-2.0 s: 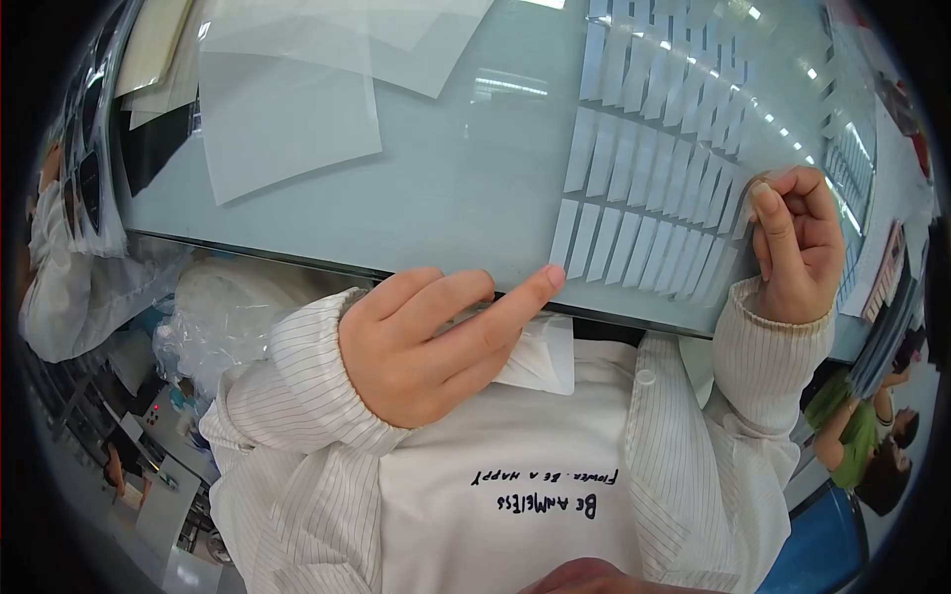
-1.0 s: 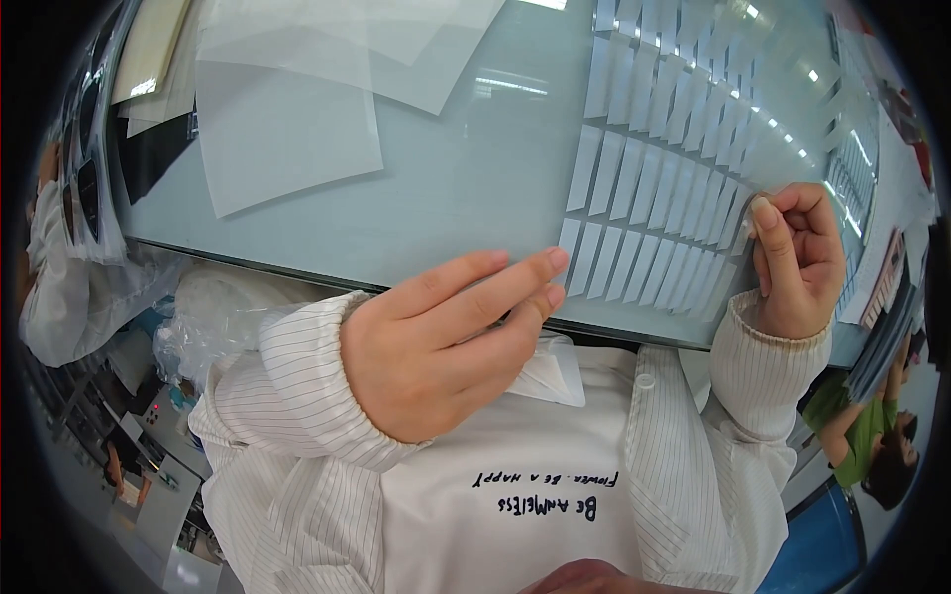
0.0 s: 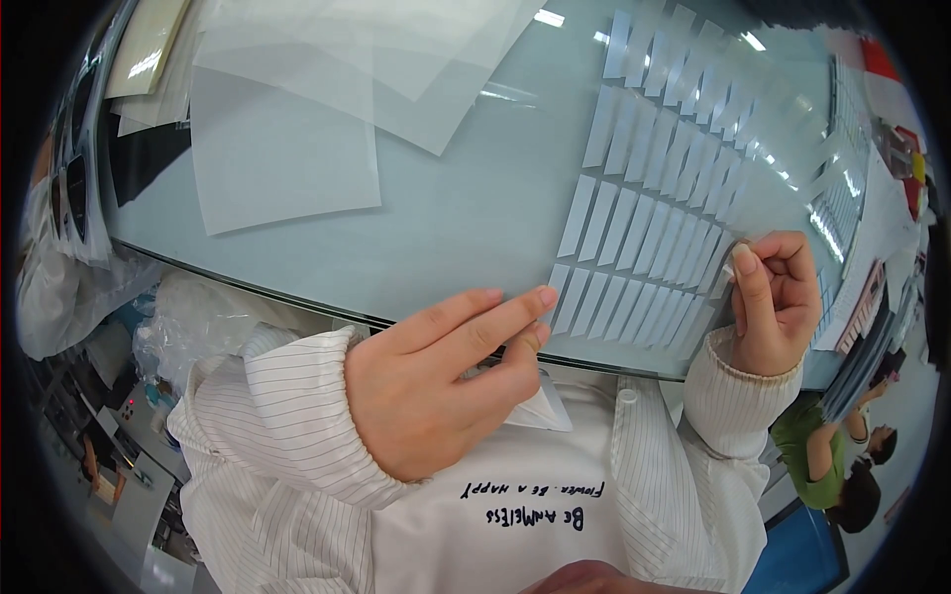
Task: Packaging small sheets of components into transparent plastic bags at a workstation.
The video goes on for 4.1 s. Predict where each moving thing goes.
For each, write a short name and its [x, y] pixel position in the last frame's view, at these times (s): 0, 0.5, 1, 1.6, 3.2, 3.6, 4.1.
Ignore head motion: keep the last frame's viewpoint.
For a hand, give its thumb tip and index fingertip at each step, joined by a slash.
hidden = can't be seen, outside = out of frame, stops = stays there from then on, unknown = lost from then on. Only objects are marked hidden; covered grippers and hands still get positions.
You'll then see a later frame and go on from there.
sheet of light blue components: [654, 198] [654, 198] [654, 198] [654, 198] [654, 198] [632, 190] [618, 188]
clear transfer film: [691, 187] [690, 190] [690, 192] [687, 189] [678, 195] [651, 193] [645, 190]
white cloth-wrapped pad: [539, 404] [540, 406] [538, 407] [537, 406] [532, 411] [512, 354] [626, 54]
left hand: [489, 373]/[502, 357] [510, 355]/[496, 371] [489, 379]/[498, 365] [489, 379]/[501, 361] [481, 376]/[499, 359] [497, 363]/[548, 365] [600, 40]/[670, 52]

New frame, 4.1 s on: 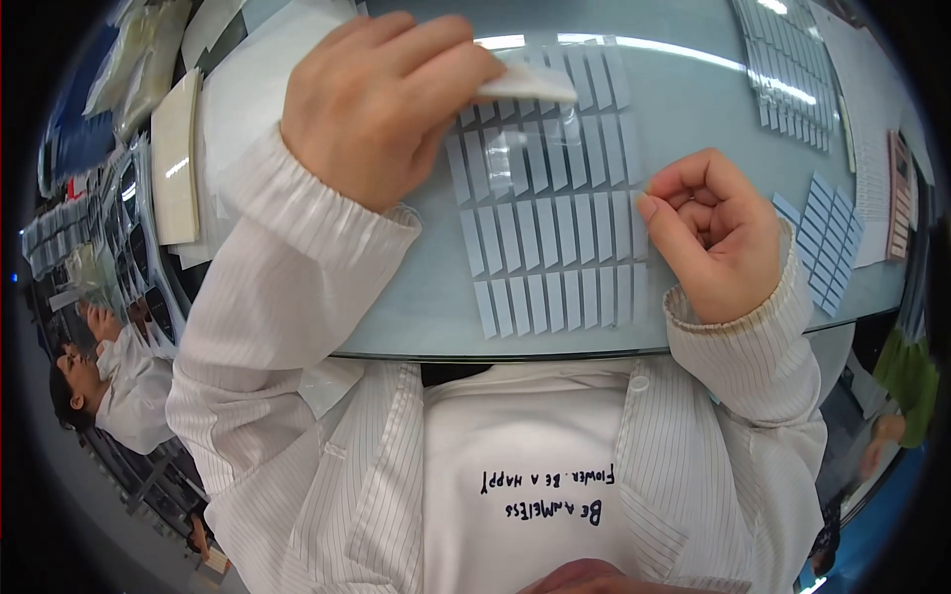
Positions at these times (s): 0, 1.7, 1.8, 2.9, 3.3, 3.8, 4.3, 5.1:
clear transfer film: [550, 190] [565, 196] [565, 196] [565, 196] [565, 196] [557, 178] [541, 191] [512, 291]
white cloth-wrapped pad: [502, 80] [621, 117] [614, 77] [513, 387] [365, 265] [352, 272] stops
left hand: [440, 101]/[491, 74] [551, 128]/[582, 114] [548, 85]/[575, 73] [482, 372]/[504, 358] [410, 315]/[391, 264] [540, 352]/[559, 305] [545, 352]/[565, 306] [533, 343]/[554, 303]
right hand: [651, 204]/[661, 200] [708, 186]/[699, 172] [706, 186]/[699, 173] [671, 183]/[676, 161] [633, 83]/[620, 27] [630, 46]/[620, 16] [632, 63]/[627, 48] [499, 474]/[483, 460]

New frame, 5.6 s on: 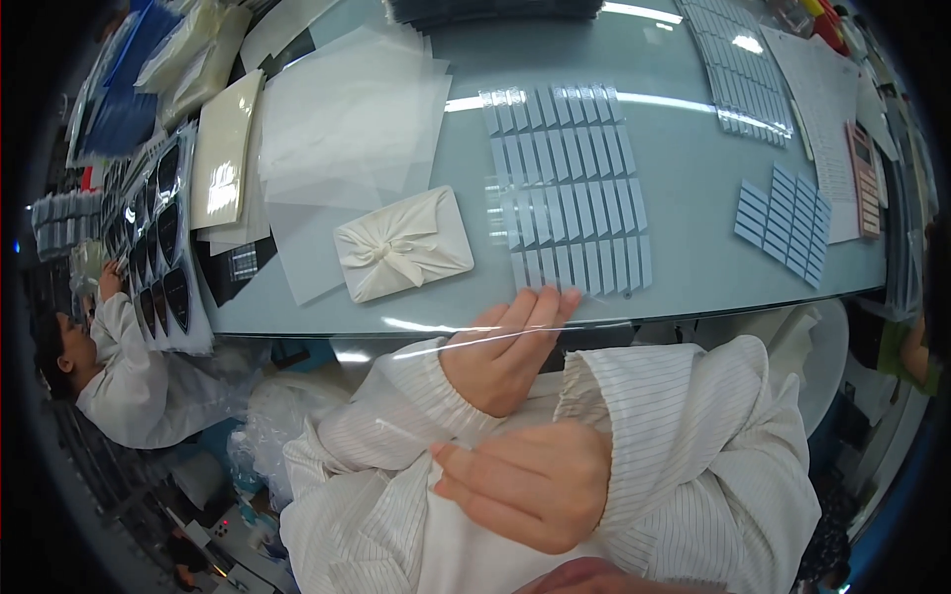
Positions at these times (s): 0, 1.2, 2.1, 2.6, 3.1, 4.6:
sheet of light blue components: [569, 184] [569, 184] [670, 156] [728, 64] [737, 60] [737, 60]
sheet of light blue components: hidden hidden hidden outside outside [568, 199]
left hand: [537, 332]/[565, 291] [528, 332]/[556, 301] [514, 328]/[537, 279] [408, 16]/outside outside [566, 353]/[590, 305]
right hand: [458, 479]/[463, 465] [678, 115]/[682, 74] [757, 192]/[754, 179] [785, 107]/[792, 101] [778, 135]/[784, 131] [598, 255]/[587, 137]

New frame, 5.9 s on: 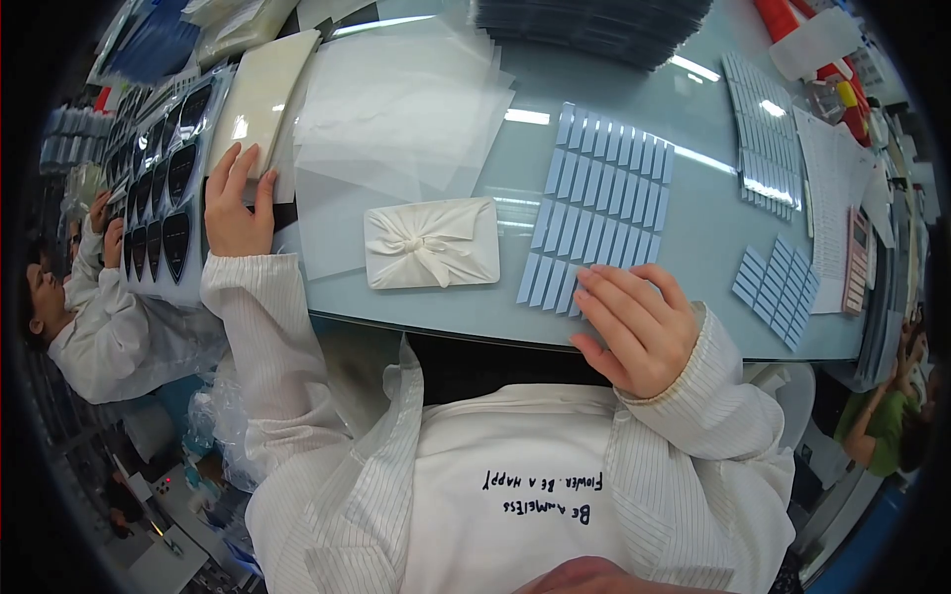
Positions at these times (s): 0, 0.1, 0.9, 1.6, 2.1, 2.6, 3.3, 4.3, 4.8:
sheet of light blue components: [600, 211] [600, 211] [604, 229] stops
clear transfer film: [264, 104] [264, 104] [266, 103] [539, 169] [532, 304] [494, 349] [614, 169] [761, 143] [755, 160]
translucent white backing sheet: hidden hidden hidden [532, 168] [527, 307] [491, 354] [555, 273] [526, 184] [400, 113]
left hand: [264, 170]/[252, 145] [265, 170]/[254, 145] [263, 169]/[257, 150] [441, 318]/[429, 307] [437, 238]/[432, 179] [542, 331]/[552, 267] [519, 358]/[520, 237] [433, 203]/[433, 196] [340, 130]/[305, 91]
right hand: [595, 322]/[593, 304] [595, 317]/[593, 302] [604, 346]/[605, 337] [612, 347]/[590, 249] [592, 366]/[574, 350] [552, 368]/[528, 345] [647, 287]/[683, 220] [767, 227]/[771, 230] [791, 224]/[793, 225]

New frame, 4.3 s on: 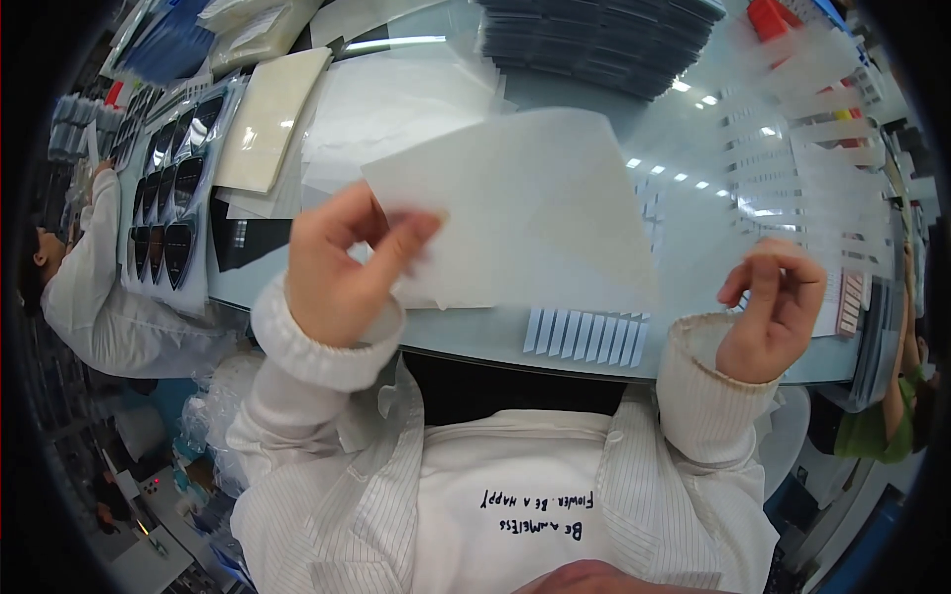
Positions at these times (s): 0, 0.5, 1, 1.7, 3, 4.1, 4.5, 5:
white cloth-wrapped pad: [427, 266] [427, 266] [452, 367] [507, 403] [518, 410] [526, 404] [526, 406] [519, 411]
clear transfer film: [750, 171] [744, 187] [677, 237] [655, 241] [662, 250] [694, 252] [682, 262] [665, 251]
translucent white backing sheet: [520, 211] [402, 136] [402, 136] [402, 136] hidden hidden hidden hidden
left hand: [430, 227]/[430, 220] [343, 150]/[312, 109] [440, 385]/[465, 361] [484, 394]/[503, 386] [490, 398]/[511, 394] [485, 413]/[505, 389] stops
right hand: [755, 253]/[758, 256] [780, 250]/[782, 251] [712, 258]/[714, 258] [695, 282]/[700, 278] [702, 292]/[709, 287] [739, 274]/[736, 268] [728, 278]/[730, 273] [706, 296]/[714, 291]

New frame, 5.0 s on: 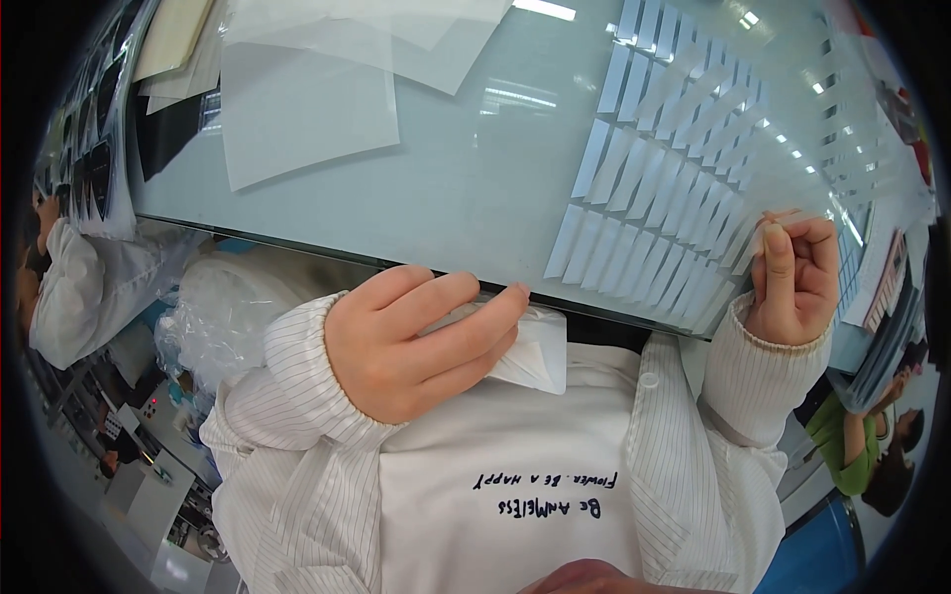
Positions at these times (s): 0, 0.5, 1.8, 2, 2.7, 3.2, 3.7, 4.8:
white cloth-wrapped pad: [514, 349] [519, 351] [521, 354] [522, 355] [527, 346] [533, 345] [546, 352] [559, 354]
left hand: [457, 339]/[494, 313] [459, 339]/[499, 313] [464, 332]/[476, 327] [459, 334]/[494, 320] [468, 315]/[469, 313] [446, 328]/[479, 315] [471, 326]/[505, 314] [504, 331]/[523, 327]

